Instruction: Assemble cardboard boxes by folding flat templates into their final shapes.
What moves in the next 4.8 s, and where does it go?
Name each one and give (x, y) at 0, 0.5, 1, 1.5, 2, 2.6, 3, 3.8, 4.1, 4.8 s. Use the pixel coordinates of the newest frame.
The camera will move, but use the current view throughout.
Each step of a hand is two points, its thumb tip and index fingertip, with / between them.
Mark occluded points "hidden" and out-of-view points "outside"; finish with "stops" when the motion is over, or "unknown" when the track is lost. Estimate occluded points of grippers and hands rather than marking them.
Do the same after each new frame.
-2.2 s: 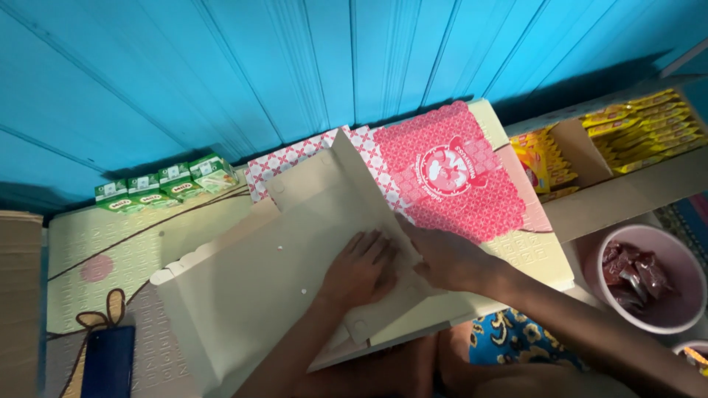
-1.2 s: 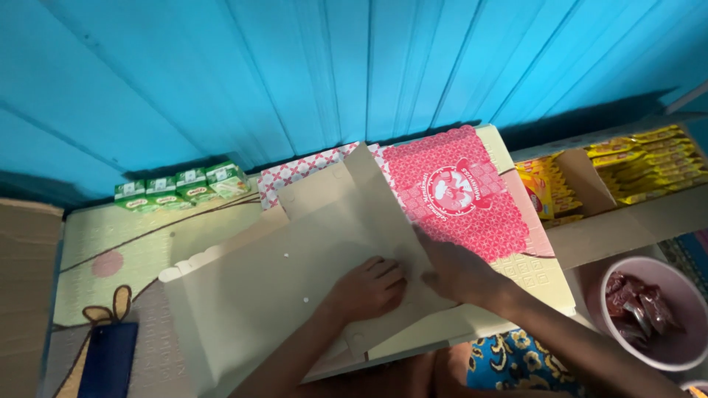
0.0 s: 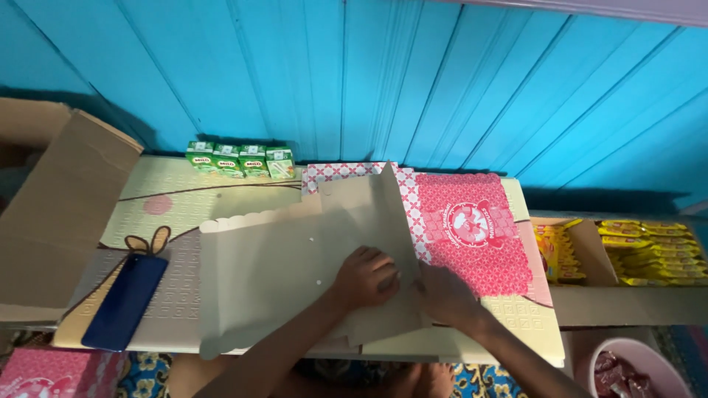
pink-patterned cardboard box template with plain inside: (315, 260) (352, 264) (542, 214) (604, 260) (456, 264) (435, 269) (426, 256) (437, 250) stops
left hand: (399, 274)/(391, 275) (335, 300)/(335, 301) (290, 316)/(291, 319) (319, 321)/(319, 318) (361, 339)/(354, 293) (354, 313)/(329, 273) (331, 293)/(312, 247) (354, 272)/(328, 243) (360, 268)/(345, 228) (385, 265)/(370, 232)
right hand: (415, 282)/(416, 276) (473, 277)/(473, 217) (553, 287)/(549, 235) (490, 324)/(535, 270) (342, 286)/(369, 274) (382, 259)/(365, 239) (350, 249)/(334, 224) (348, 242)/(343, 215) (355, 232)/(353, 203) (358, 255)/(354, 225)

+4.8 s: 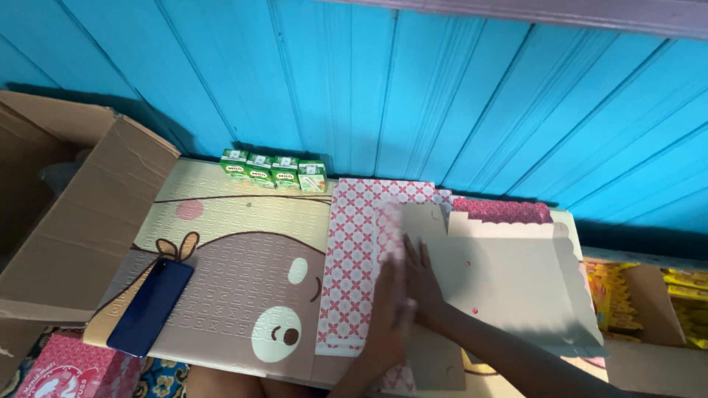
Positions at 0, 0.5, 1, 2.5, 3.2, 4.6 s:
left hand: (411, 299)/(398, 260) (393, 297)/(380, 261) (415, 301)/(402, 264) (377, 305)/(366, 271) (388, 314)/(376, 281) (376, 318)/(366, 286)
right hand: (382, 277)/(381, 245) (384, 269)/(384, 235) (385, 294)/(379, 268) (381, 295)/(379, 259) (381, 316)/(379, 269) (385, 329)/(383, 287)

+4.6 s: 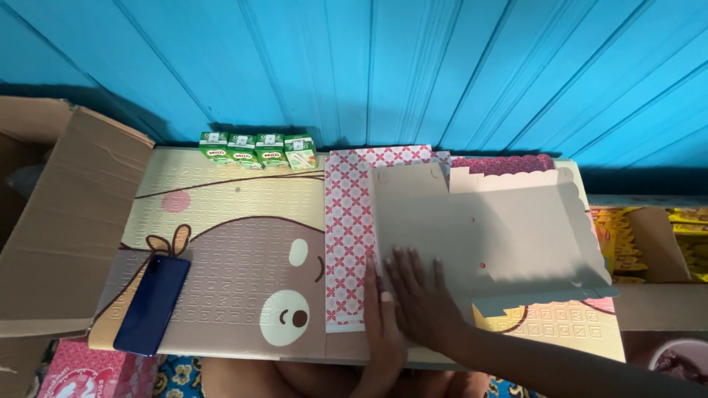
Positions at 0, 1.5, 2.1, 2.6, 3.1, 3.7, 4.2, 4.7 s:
pink-patterned cardboard box template with plain inside: (476, 245) (478, 246) (481, 243) (481, 249) (469, 271) (430, 283) (427, 279) (428, 276)
left hand: (383, 295)/(369, 263) (390, 264)/(351, 229) (414, 250)/(397, 215) (430, 253)/(403, 218) (376, 272)/(362, 242) (315, 259)/(339, 251) (314, 259)/(333, 255) (313, 262)/(333, 257)
right hand: (393, 302)/(387, 262) (399, 251)/(387, 206) (397, 244)/(383, 201) (398, 238)/(385, 205) (381, 223)/(378, 218) (340, 254)/(337, 251) (335, 253)/(333, 262) (339, 249)/(340, 259)

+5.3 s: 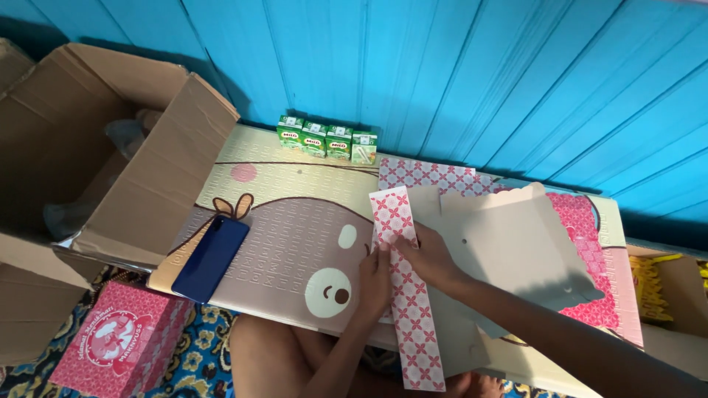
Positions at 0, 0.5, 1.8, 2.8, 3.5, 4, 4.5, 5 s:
pink-patterned cardboard box template with plain inside: (476, 269) (474, 261) (477, 247) (490, 238) (493, 239) (495, 265) stops
left hand: (385, 239)/(401, 247) (384, 244)/(402, 263) (393, 242)/(410, 264) (402, 250)/(405, 277) (399, 253)/(411, 268) (408, 264)/(392, 224) (407, 265)/(398, 235) (433, 273)/(427, 240)
right hand: (390, 233)/(391, 239) (396, 231)/(400, 243) (395, 234)/(407, 252) (409, 228)/(418, 244) (407, 237)/(420, 255) (418, 279)/(429, 311) (402, 245)/(402, 211) (398, 252)/(395, 215)

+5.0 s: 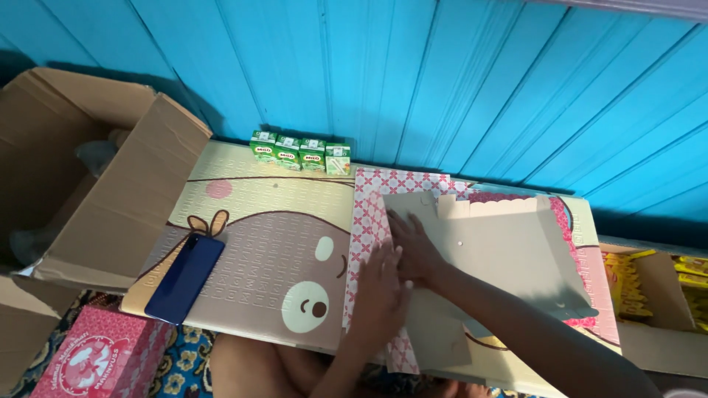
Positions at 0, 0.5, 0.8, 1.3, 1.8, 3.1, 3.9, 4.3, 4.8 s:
left hand: (406, 281)/(400, 249) (418, 289)/(401, 247) (393, 291)/(378, 254) (416, 309)/(414, 261) (361, 309)/(353, 272) (356, 323)/(339, 279) (343, 337)/(333, 288) (433, 357)/(423, 298) (393, 367)/(377, 326)

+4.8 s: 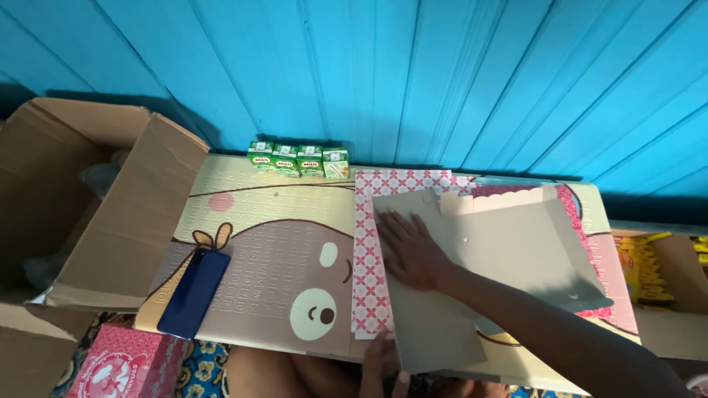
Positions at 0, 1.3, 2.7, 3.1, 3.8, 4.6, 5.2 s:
pink-patterned cardboard box template with plain inside: (476, 266) (347, 324) (335, 267) (339, 266) stops
right hand: (378, 260)/(372, 221) outside (457, 293)/(439, 288) (469, 283)/(454, 260) (418, 284)/(409, 248) (417, 289)/(410, 248) (437, 289)/(432, 247)

